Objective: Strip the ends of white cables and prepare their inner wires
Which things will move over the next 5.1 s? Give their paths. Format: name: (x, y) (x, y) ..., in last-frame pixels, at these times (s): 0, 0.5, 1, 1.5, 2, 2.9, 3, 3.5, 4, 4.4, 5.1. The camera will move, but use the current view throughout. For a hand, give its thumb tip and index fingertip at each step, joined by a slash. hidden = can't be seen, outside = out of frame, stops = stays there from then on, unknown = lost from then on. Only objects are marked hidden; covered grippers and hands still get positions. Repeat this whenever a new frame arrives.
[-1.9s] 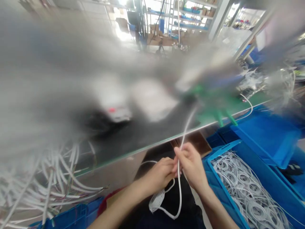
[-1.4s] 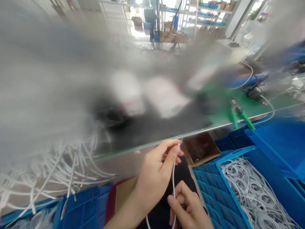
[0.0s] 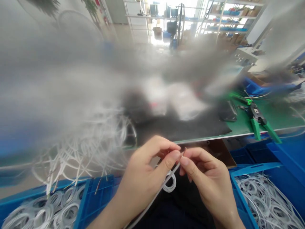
white cable with stripped end: (169, 177) (169, 196) (168, 196) (170, 195) (170, 196) (171, 198) (171, 198) (169, 199) (167, 200) (170, 201) (167, 202)
left hand: (177, 152)/(179, 153) (180, 161)/(180, 166) (179, 161)/(178, 167) (178, 164)/(177, 168) (178, 163)/(178, 168) (174, 165)/(175, 171) (173, 163)/(175, 168) (176, 166)/(178, 172) (178, 166)/(177, 170) (177, 165)/(178, 170) (176, 166)/(175, 170)
right hand: (180, 159)/(180, 161) (178, 168)/(177, 169) (178, 169)/(179, 171) (178, 171)/(179, 171) (178, 172)/(179, 170) (178, 173)/(179, 173) (177, 172)/(179, 172) (177, 172)/(177, 173) stops

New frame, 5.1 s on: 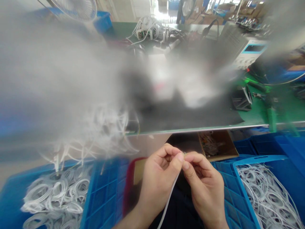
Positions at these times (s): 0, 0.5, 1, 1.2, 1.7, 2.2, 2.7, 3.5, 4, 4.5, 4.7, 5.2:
white cable with stripped end: (172, 190) (176, 189) (177, 189) (177, 189) (177, 189) (178, 190) (179, 191) (182, 161) stops
left hand: (182, 154)/(180, 159) (181, 151)/(185, 160) (183, 155)/(183, 156) (182, 154)/(182, 156) (181, 157)/(183, 161) (176, 157)/(180, 152) (189, 166)/(189, 156) (183, 161)/(189, 163) (182, 161)/(188, 167) (182, 161)/(187, 163) stops
right hand: (183, 161)/(183, 164) (185, 161)/(184, 160) (185, 161)/(184, 160) (184, 162)/(184, 161) (184, 162)/(185, 160) (185, 163)/(184, 161) (188, 160)/(185, 161) (194, 158)/(192, 158) (193, 162)/(191, 159) (193, 164)/(190, 159) stops

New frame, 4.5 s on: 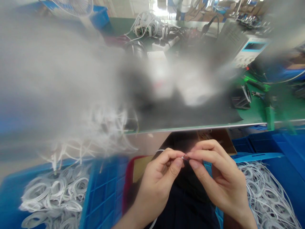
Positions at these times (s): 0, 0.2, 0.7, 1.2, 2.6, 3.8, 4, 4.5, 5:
white cable with stripped end: (181, 159) (181, 159) (181, 159) (181, 159) (182, 159) (185, 163) (185, 164) (184, 163) (183, 161)
left hand: (181, 159)/(186, 161) (182, 158)/(187, 160) (182, 160)/(186, 160) (182, 160)/(185, 158) (182, 159)/(186, 161) (181, 163)/(189, 167) (181, 163)/(189, 168) (182, 163)/(189, 168) (182, 162)/(188, 166)
right hand: (192, 162)/(189, 157) (193, 162)/(188, 156) (194, 161)/(188, 156) (194, 163)/(189, 159) (191, 161)/(190, 163) (194, 161)/(192, 163) (194, 162)/(194, 167) (191, 165)/(193, 167) (192, 160)/(193, 164)

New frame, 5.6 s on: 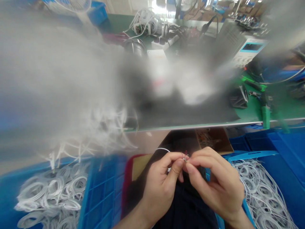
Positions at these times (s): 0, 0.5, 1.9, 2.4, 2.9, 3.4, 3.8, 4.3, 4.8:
white cable with stripped end: (183, 159) (183, 160) (180, 158) (180, 157) (180, 159) (174, 166) (174, 165) (178, 159) (167, 207)
left hand: (183, 160)/(188, 163) (183, 160)/(188, 167) (181, 159)/(185, 159) (181, 159)/(183, 158) (182, 160)/(186, 158) (183, 162)/(186, 158) (182, 162)/(183, 159) (180, 159)/(182, 156) (181, 157)/(184, 156)
right hand: (190, 165)/(189, 166) (189, 155)/(190, 161) (191, 158)/(186, 147) (193, 164)/(186, 158) (188, 167)/(185, 164) (191, 162)/(188, 163) (191, 161)/(192, 167) (186, 156)/(186, 164) (186, 159)/(186, 166)

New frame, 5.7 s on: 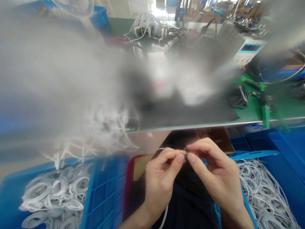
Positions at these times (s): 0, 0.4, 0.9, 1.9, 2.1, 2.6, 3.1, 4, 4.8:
left hand: (182, 157)/(187, 159) (183, 158)/(187, 160) (182, 157)/(187, 163) (184, 160)/(187, 163) (185, 161)/(188, 163) (185, 160)/(188, 163) (186, 159)/(189, 163) (185, 162)/(189, 165) (183, 158)/(187, 168)
right hand: (189, 154)/(188, 152) (189, 154)/(188, 155) (189, 150)/(189, 157) (191, 156)/(192, 163) (191, 159)/(192, 166) (191, 159)/(190, 163) (190, 160)/(190, 167) (191, 165)/(192, 169) (190, 162)/(191, 168)

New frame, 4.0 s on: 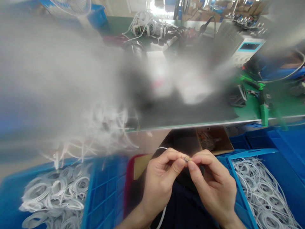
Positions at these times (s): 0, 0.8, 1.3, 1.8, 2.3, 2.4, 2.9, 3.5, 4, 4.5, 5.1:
white cable with stripped end: (165, 209) (166, 210) (165, 214) (161, 216) (155, 212) (155, 211) (158, 207) (160, 207) (159, 207) (164, 207) (162, 211)
left hand: (184, 160)/(188, 163) (183, 157)/(187, 166) (182, 157)/(186, 165) (185, 160)/(188, 167) (187, 162)/(188, 169) (185, 161)/(187, 168) (182, 156)/(184, 164) (180, 153)/(183, 160) (184, 156)/(185, 164) (185, 155)/(187, 162) (184, 157)/(187, 161)
right hand: (190, 164)/(191, 168) (190, 161)/(190, 166) (191, 159)/(192, 160) (190, 155)/(192, 161) (186, 154)/(190, 161) (185, 153)/(189, 160) (185, 151)/(187, 156) (184, 155)/(186, 164) (191, 155)/(193, 160) stops

